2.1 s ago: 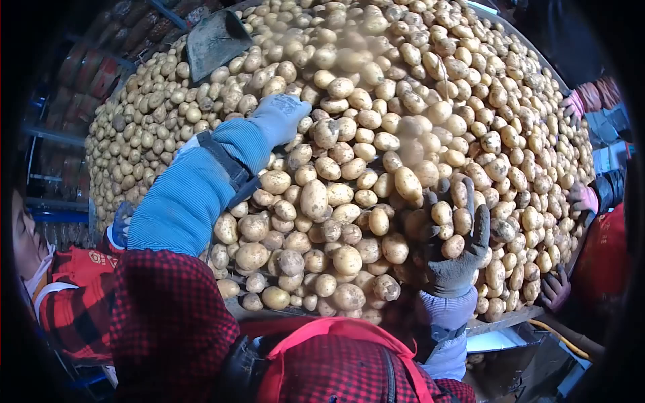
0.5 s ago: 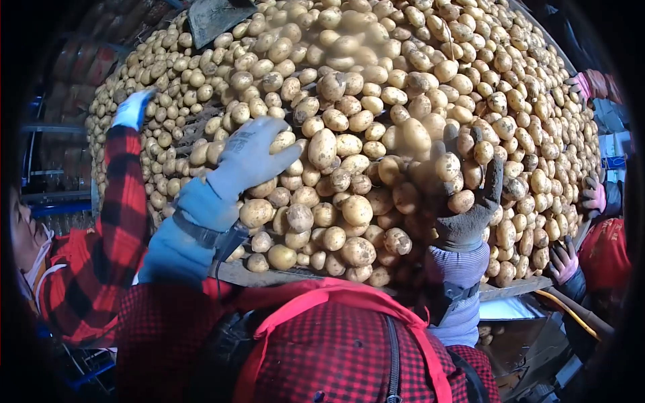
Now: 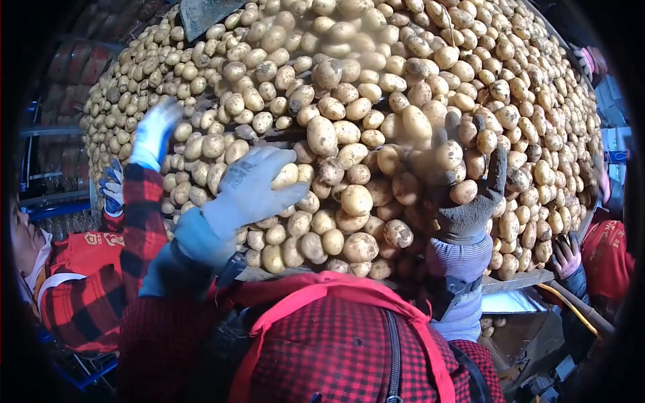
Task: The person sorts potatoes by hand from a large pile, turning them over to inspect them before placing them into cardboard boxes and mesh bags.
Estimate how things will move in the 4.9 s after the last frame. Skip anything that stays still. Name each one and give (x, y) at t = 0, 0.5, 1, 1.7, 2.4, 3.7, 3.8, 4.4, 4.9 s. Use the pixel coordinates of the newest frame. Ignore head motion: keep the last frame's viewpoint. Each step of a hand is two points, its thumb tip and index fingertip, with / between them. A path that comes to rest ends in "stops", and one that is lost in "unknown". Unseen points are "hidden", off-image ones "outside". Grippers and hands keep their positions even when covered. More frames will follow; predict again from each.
handful of small potatoes: (468, 155) (465, 154) (464, 155) (426, 179) (410, 277) (467, 399) (495, 391) hidden hidden
left hand: (300, 186)/(298, 167) (283, 134)/(283, 119) (290, 131)/(288, 117) (275, 161)/(273, 132) (381, 295)/(396, 259) (432, 282)/(467, 273) (430, 280)/(466, 272) (439, 298)/(470, 292) (430, 321)/(460, 306)
right hand: (448, 156)/(475, 126) (446, 155)/(441, 130) (451, 160)/(452, 129) (461, 169)/(436, 128) (439, 294)/(429, 239) outside (498, 398)/(499, 394) (521, 376)/(525, 368) (493, 313)/(515, 293)

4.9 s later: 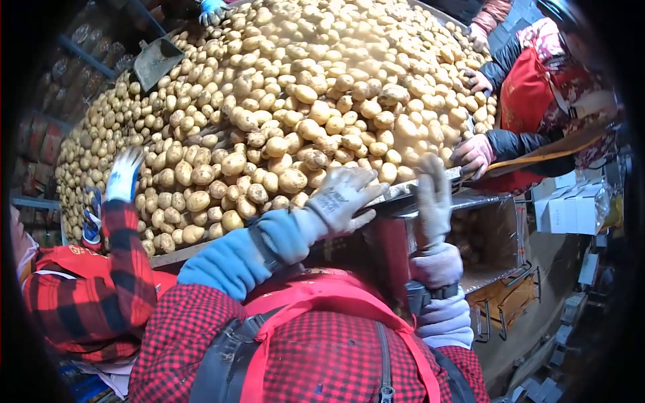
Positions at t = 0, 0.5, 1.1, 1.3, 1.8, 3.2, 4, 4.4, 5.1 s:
left hand: (372, 215)/(385, 184) (287, 185)/(307, 138) (326, 110)/(355, 85) (331, 109)/(362, 85) (355, 86)/(381, 60) (258, 71)/(235, 67) (261, 74)/(240, 63) (259, 72)/(240, 66) (256, 71)/(239, 65)
right hand: (421, 177)/(431, 156) (333, 166)/(348, 127) (359, 133)/(370, 95) (355, 131)/(366, 92) (364, 95)/(378, 65) (379, 69)/(393, 51) (306, 85)/(307, 60) (312, 112)/(315, 100) (326, 106)/(318, 85)

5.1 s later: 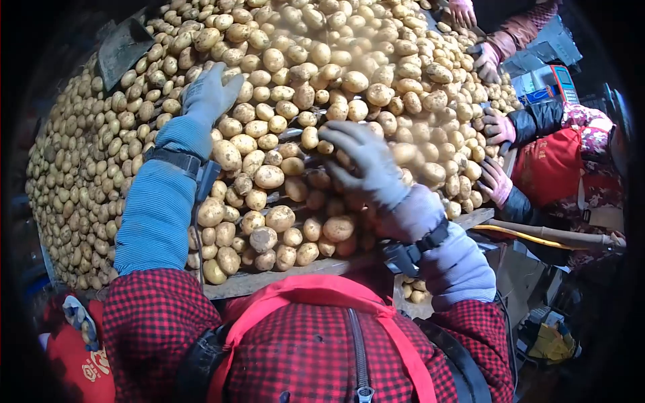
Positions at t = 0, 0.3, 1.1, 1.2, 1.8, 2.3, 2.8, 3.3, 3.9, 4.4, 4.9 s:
bunch of small dark potato scraps: hidden hidden hidden hidden hidden (348, 218) (377, 200) (362, 197) (358, 185) hidden hidden
left hand: (241, 77)/(219, 65) (240, 76)/(220, 63) (240, 77)/(219, 64) (241, 77)/(219, 64) (240, 77)/(221, 64) (264, 90)/(237, 77) (363, 206)/(359, 185) (369, 213)/(367, 177) (360, 195)/(363, 167) (357, 176)/(358, 163) (318, 204)/(313, 161)
right hand: (334, 161)/(327, 132) (259, 186)/(249, 157) (283, 181)/(282, 162) (281, 178)/(282, 165) (350, 142)/(357, 130) (354, 218)/(332, 208) (404, 190)/(396, 156) (384, 186)/(362, 156) (372, 172)/(351, 174) (366, 167)/(349, 170) (341, 189)/(320, 171)

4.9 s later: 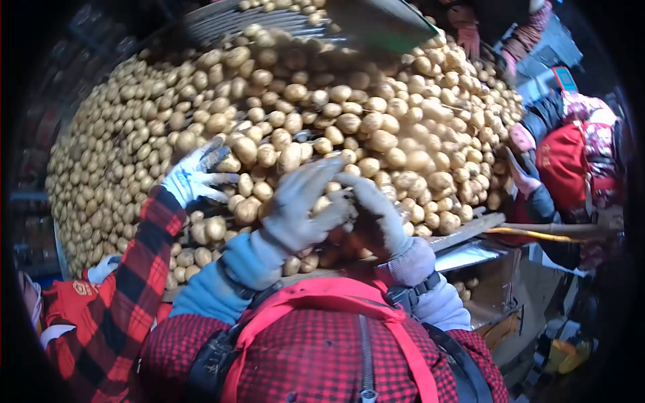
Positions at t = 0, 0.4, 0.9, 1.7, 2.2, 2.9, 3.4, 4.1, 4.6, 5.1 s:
bunch of small dark potato scraps: hidden hidden (394, 205) (370, 216) (406, 218) (458, 327) hidden hidden hidden hidden
large oval yellow potato: hidden hidden (278, 213) (320, 165) (345, 178) hidden hidden hidden hidden hidden
smooth yellow potato: hidden hidden hidden hidden hidden hidden hidden (450, 363) (418, 375) (414, 372)
left hand: (342, 201)/(338, 163) (260, 198)/(250, 171) (289, 222)/(281, 188) (333, 171)/(327, 132) (353, 187)/(350, 147) (345, 189)/(349, 161) (348, 180)/(347, 151) (444, 296)/(461, 281) (433, 278)/(443, 266) (433, 278)/(443, 266)
right hand: (361, 188)/(343, 174) (324, 240)/(310, 228) (409, 186)/(399, 169) (387, 191)/(363, 179) (427, 208)/(410, 182) (472, 328)/(472, 316) (522, 321)/(524, 316) (464, 358)/(463, 346) (428, 379)/(430, 365) (427, 375)/(425, 361)

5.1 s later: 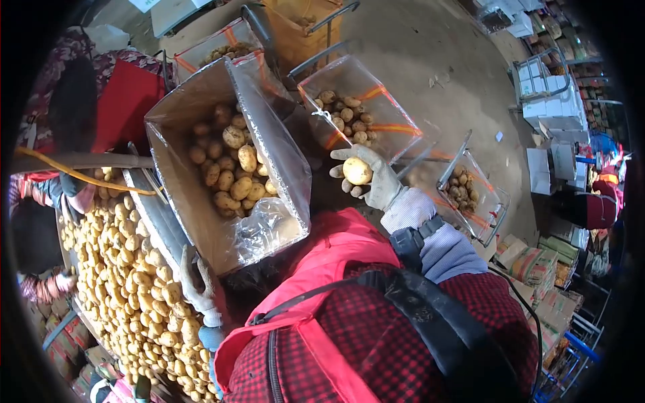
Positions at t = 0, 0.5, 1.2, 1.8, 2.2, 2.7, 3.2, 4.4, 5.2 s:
smooth yellow potato: (357, 171) (334, 136) hidden hidden hidden hidden hidden hidden hidden
left hand: (197, 262)/(184, 249) (200, 262)/(187, 248) (222, 375)/(209, 376) (228, 381)/(218, 388) (208, 379)/(202, 387) (273, 400)/outside (281, 385)/(261, 396) (217, 361)/(200, 368) (168, 352)/(148, 348)
right hand: (357, 146)/(336, 155) (337, 107)/(315, 111) (169, 318)/(163, 311) (180, 325)/(176, 323) (178, 328)/(174, 327) (176, 327)/(176, 321) (177, 334)/(175, 329) (184, 325)/(180, 326) (170, 342)/(159, 339)

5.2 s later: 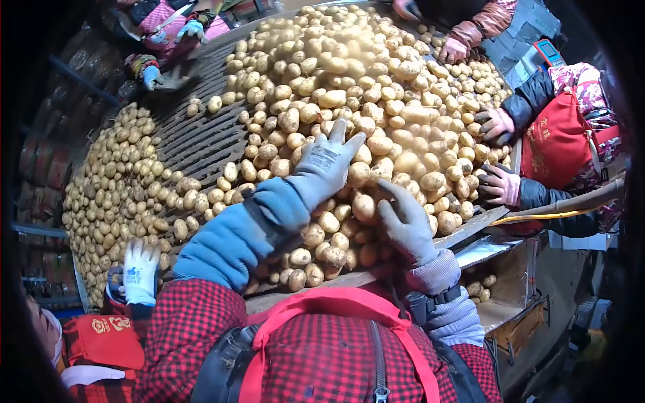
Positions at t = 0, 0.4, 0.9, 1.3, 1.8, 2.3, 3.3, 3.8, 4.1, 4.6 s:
left hand: (343, 163)/(359, 132) (330, 114)/(323, 88) (330, 150)/(323, 130) (334, 181)/(323, 159) (327, 215)/(329, 183) (272, 192)/(275, 173) (372, 88)/(383, 83) (374, 101)/(383, 93) (384, 131)/(397, 104) (338, 152)/(332, 120)
right hand: (383, 208)/(384, 183) (383, 213)/(384, 190) (384, 211)/(386, 190) (386, 205)/(387, 184) (373, 163)/(381, 146) (388, 122)/(387, 113) (404, 124)/(397, 115) (410, 124)/(403, 115) (407, 129)/(406, 111) (338, 126)/(321, 118)

